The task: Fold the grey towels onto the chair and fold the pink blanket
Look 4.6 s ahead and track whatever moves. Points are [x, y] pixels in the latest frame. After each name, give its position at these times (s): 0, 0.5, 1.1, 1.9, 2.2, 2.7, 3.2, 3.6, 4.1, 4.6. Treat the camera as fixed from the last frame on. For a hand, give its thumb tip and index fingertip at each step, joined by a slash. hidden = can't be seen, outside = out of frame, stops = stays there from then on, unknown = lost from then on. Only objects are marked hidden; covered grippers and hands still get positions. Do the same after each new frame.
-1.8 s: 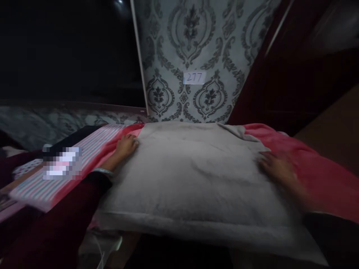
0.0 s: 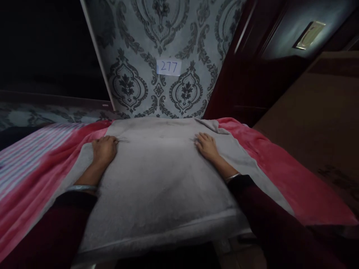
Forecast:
grey towel: [160, 176] [166, 169] [154, 164] [153, 155] [154, 157] [154, 162] [167, 168] [177, 171] [178, 174] [179, 178]
left hand: [115, 142]/[117, 142] [120, 139]/[121, 138] [206, 202]/[210, 194] [220, 193]/[222, 195] [221, 200]/[224, 203] [205, 208]/[215, 203] [196, 212]/[198, 213] [183, 220]/[188, 213] [108, 233]/[123, 210] [63, 246]/[84, 226]
right hand: [197, 144]/[195, 136] [239, 164]/[237, 157] [265, 176]/[261, 171] [277, 177]/[271, 173] [279, 179]/[273, 177] [265, 182]/[260, 176] [243, 206]/[231, 200] [237, 213]/[228, 200] [207, 217]/[194, 208] [207, 219]/[196, 209]

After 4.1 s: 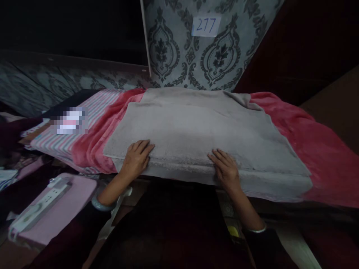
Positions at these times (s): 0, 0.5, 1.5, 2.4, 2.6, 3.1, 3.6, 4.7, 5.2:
grey towel: [196, 134] [197, 137] [193, 135] [189, 133] stops
left hand: [145, 155]/[154, 145] [122, 155]/[131, 149] [153, 132]/[157, 121] [143, 108]/[138, 105] [161, 109]/[161, 104] [168, 113]/[167, 107] [165, 109]/[160, 104] [188, 133]/[191, 123] [159, 137]/[160, 125]
right hand: [216, 163]/[206, 156] [215, 164]/[207, 156] [167, 148]/[162, 137] [159, 158]/[152, 146] [165, 137]/[159, 131] [220, 116]/[221, 111] [261, 116]/[260, 114] [230, 135]/[229, 127] [245, 146]/[246, 137]

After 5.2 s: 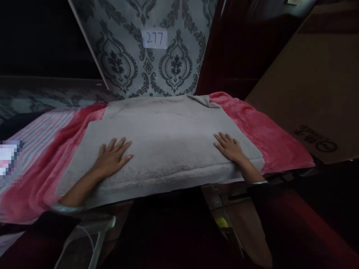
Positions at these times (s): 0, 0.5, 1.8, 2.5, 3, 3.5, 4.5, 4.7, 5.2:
grey towel: [163, 143] [163, 143] [163, 143] [163, 143] [163, 143] [162, 144] [159, 146] [168, 143] [182, 142]
left hand: [131, 154]/[131, 141] [135, 136]/[134, 126] [109, 121]/[105, 117] [150, 125]/[152, 120] [91, 131]/[89, 125] unknown
right hand: [214, 143]/[213, 135] [193, 131]/[193, 124] [196, 118]/[196, 114] [171, 121]/[170, 116] [214, 124]/[216, 122] [197, 135]/[196, 129] stops

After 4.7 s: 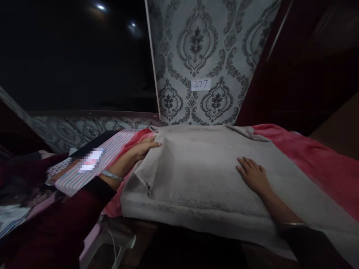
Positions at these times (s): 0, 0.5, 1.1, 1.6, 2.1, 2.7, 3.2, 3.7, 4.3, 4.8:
grey towel: [208, 172] [220, 172] [221, 168] [222, 168] [226, 168] [227, 168] [229, 171] stops
left hand: [161, 146]/[166, 139] [218, 167]/[213, 157] [173, 150]/[173, 148] [178, 152]/[177, 147] [179, 155]/[181, 150] [183, 158]/[183, 152] [185, 160]/[184, 152] [191, 170]/[194, 158] [202, 166]/[208, 160] [216, 155]/[219, 149]
right hand: [238, 166]/[237, 160] [238, 165]/[236, 158] [219, 157]/[219, 153] [220, 161]/[214, 154] [222, 160]/[217, 153] [225, 161]/[222, 154] [229, 168]/[228, 156] [231, 180]/[230, 164] [199, 191]/[194, 175] [198, 192]/[194, 176]

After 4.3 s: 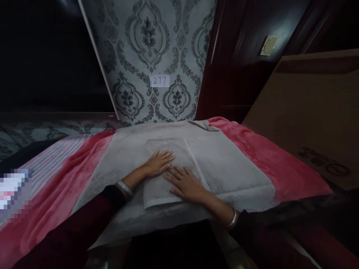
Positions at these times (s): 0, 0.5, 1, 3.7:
grey towel: [194, 164] [194, 164] [194, 164] [165, 173]
left hand: [170, 165]/[175, 158] [181, 152]/[184, 145] [188, 152]/[188, 144] [117, 169]/[112, 160]
right hand: [169, 192]/[163, 176] [168, 192]/[162, 177] [178, 191]/[174, 173] [159, 207]/[155, 192]

